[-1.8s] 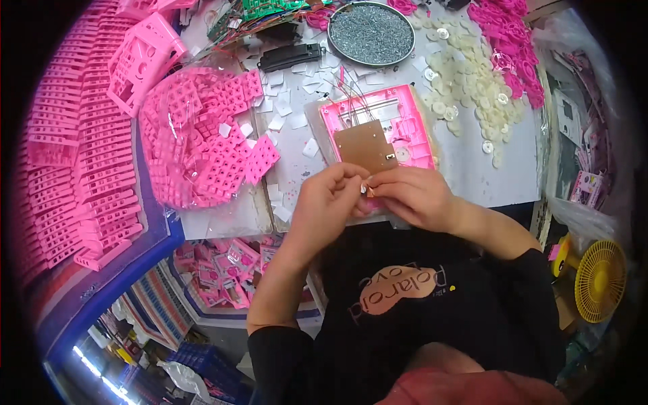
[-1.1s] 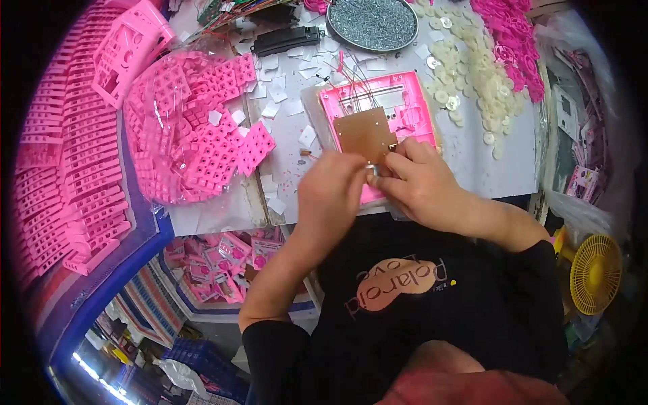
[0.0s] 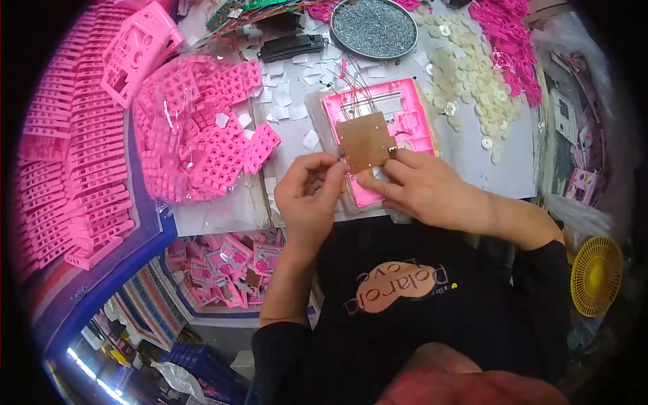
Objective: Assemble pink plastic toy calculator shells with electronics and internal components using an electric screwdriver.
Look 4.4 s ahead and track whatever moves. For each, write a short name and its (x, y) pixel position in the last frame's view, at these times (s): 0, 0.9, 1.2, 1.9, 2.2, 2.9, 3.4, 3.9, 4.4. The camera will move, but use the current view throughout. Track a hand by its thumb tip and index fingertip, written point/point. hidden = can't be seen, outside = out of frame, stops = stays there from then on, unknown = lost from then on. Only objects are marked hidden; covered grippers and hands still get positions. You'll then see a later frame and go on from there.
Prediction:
left hand: (339, 167)/(333, 160) (384, 184)/(387, 177) (406, 168)/(416, 160) (400, 196)/(405, 188) (401, 196)/(404, 189) (396, 206)/(418, 188) (395, 210)/(420, 189) (353, 99)/(342, 88) (352, 92)/(347, 91)
right hand: (393, 202)/(370, 180) (408, 187)/(405, 166) (420, 207)/(418, 194) (421, 195)/(425, 187) (422, 192)/(426, 183) (441, 196)/(429, 177) (446, 204)/(431, 184) (375, 100)/(382, 96) (380, 94)/(381, 91)

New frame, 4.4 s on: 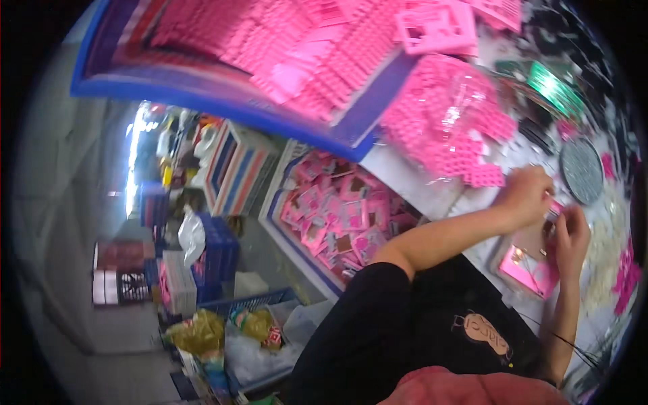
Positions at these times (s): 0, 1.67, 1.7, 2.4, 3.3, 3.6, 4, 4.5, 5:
left hand: (546, 198)/(544, 195) (545, 232)/(545, 229) (545, 233)/(545, 230) (548, 224)/(546, 218) (548, 221)/(547, 216) (550, 222)/(550, 218) (552, 221)/(554, 217) (553, 193)/(555, 182) (544, 207)/(545, 202)
right hand: (559, 215)/(560, 214) (545, 255)/(551, 251) (546, 256)/(551, 251) (552, 250)/(555, 245) (550, 254)/(553, 243) (555, 259)/(552, 249) (558, 255)/(557, 245) (549, 254)/(552, 240) (553, 248)/(559, 241)

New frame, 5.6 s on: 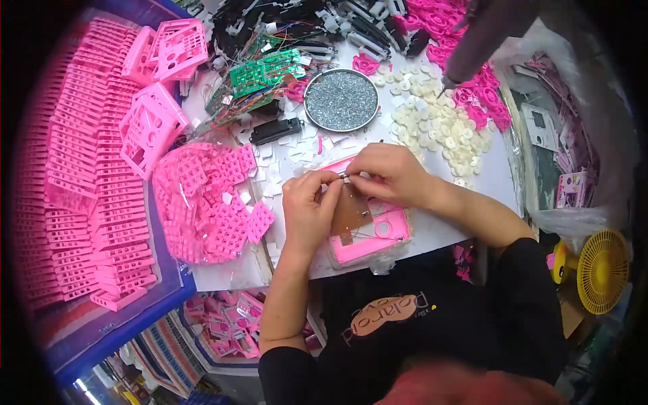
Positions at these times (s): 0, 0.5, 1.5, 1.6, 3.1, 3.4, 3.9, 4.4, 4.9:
black plastic mechanism: (276, 131) (274, 132) (355, 200) (355, 200) (351, 205) (356, 203) (352, 207) (352, 212) (356, 205)
left hand: (339, 185)/(335, 182) (336, 203)/(333, 198) (337, 197)/(336, 193) (337, 197)/(337, 194) (336, 206)/(333, 201) (337, 202)/(334, 198) (341, 201)/(336, 197) (348, 194)/(344, 189) (346, 198)/(339, 195)
right hand: (357, 183)/(352, 172) (304, 133)/(287, 122) (378, 204)/(359, 183) (378, 205)/(359, 185) (370, 213)/(353, 198) (372, 210)/(362, 192) (372, 210)/(360, 198) (373, 214)/(363, 198) (379, 210)/(362, 193)

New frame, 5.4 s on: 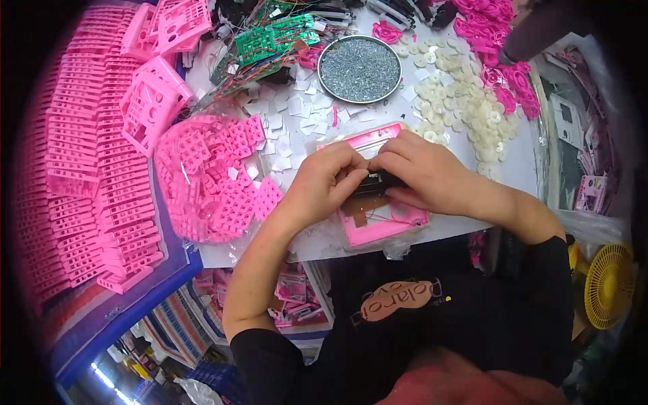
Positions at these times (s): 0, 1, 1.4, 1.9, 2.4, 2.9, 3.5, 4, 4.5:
black plastic mechanism: (376, 182) (365, 188) (374, 180) (374, 180) (374, 180) (374, 181) (370, 187) (384, 179) (368, 149)
electric screwdriver: (537, 30) (537, 30) (537, 30) (468, 23) (521, 195) (520, 168) (497, 195) (501, 78) (501, 78)
left hand: (361, 174)/(356, 170) (362, 173)/(358, 168) (346, 114)/(339, 115) (359, 76)/(350, 72) (383, 201)/(380, 196) (372, 196)/(359, 175) (375, 202)/(360, 181) (373, 200)/(364, 180) (369, 194)/(343, 161)
right hand: (397, 192)/(380, 169) (395, 201)/(388, 185) (445, 143)/(442, 105) (477, 20)/outside (409, 246)/(411, 198) (407, 208)/(412, 158) (370, 210)/(378, 181) (399, 220)/(355, 142) (371, 134)/(384, 139)

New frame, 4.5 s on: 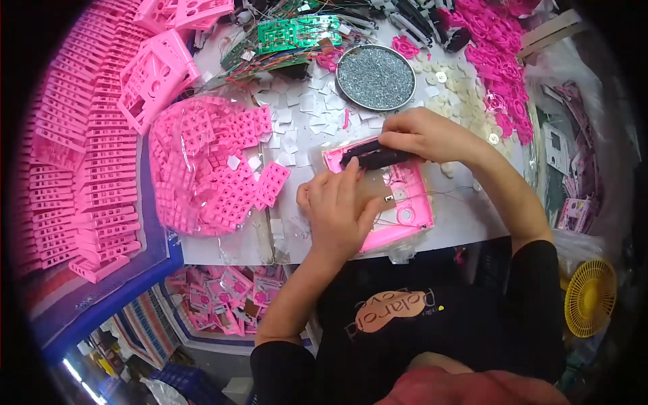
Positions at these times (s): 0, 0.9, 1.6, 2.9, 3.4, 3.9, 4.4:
pink calculator shell with brown circuit board: (381, 192) (381, 192) (381, 192) (381, 192) (381, 192) (333, 269) hidden
black plastic mechanism: (379, 155) (367, 152) (385, 147) (385, 147) (351, 191) (310, 244) hidden
electric screwdriver: (520, 104) (520, 104) (465, 36) (582, 153) (475, 98) outside outside
left hand: (372, 200)/(353, 163) (361, 92)/(354, 90) (375, 86)/(370, 70) (402, 176)/(401, 163) (383, 164)/(381, 152) (307, 258)/(305, 236) (327, 281)/(320, 255)
right hand: (383, 140)/(391, 148) (394, 163)/(386, 140) (409, 67)/(392, 34) (454, 159)/(460, 118) (380, 130)/(384, 108) (464, 45)/(470, 44) (438, 158)/(441, 149)

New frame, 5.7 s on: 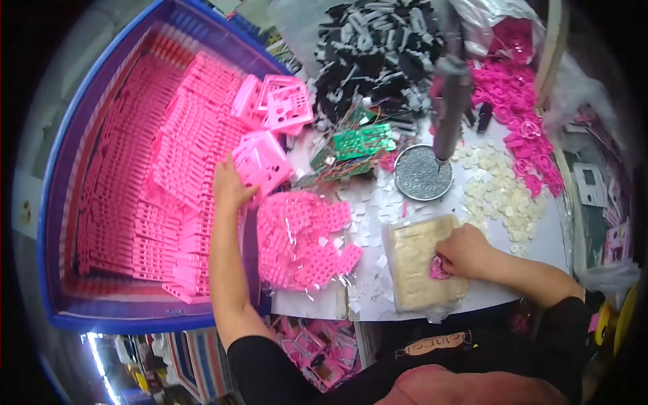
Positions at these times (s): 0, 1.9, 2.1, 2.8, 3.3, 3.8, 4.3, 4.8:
empty pink calculator shell: (260, 165) (402, 214) (411, 218) (413, 233) (398, 243) (409, 233) (416, 215) (431, 260)
cartoon printed faceplate: hidden (393, 254) (381, 254) (394, 249) (393, 258) (402, 247) (410, 227) hidden
left hand: (255, 186)/(229, 153) (380, 272)/(348, 250) (396, 277)/(343, 247) (408, 271)/(364, 239) (350, 243)/(358, 237) (343, 223)/(364, 224) (376, 239)/(393, 232) (388, 263)/(406, 244)
right hand: (445, 264)/(450, 254) (436, 249)/(422, 220) (440, 240)/(426, 218) (423, 277)/(416, 230) (434, 286)/(419, 255) (436, 280)/(427, 255) (448, 254)/(440, 236) (459, 261)/(448, 234)

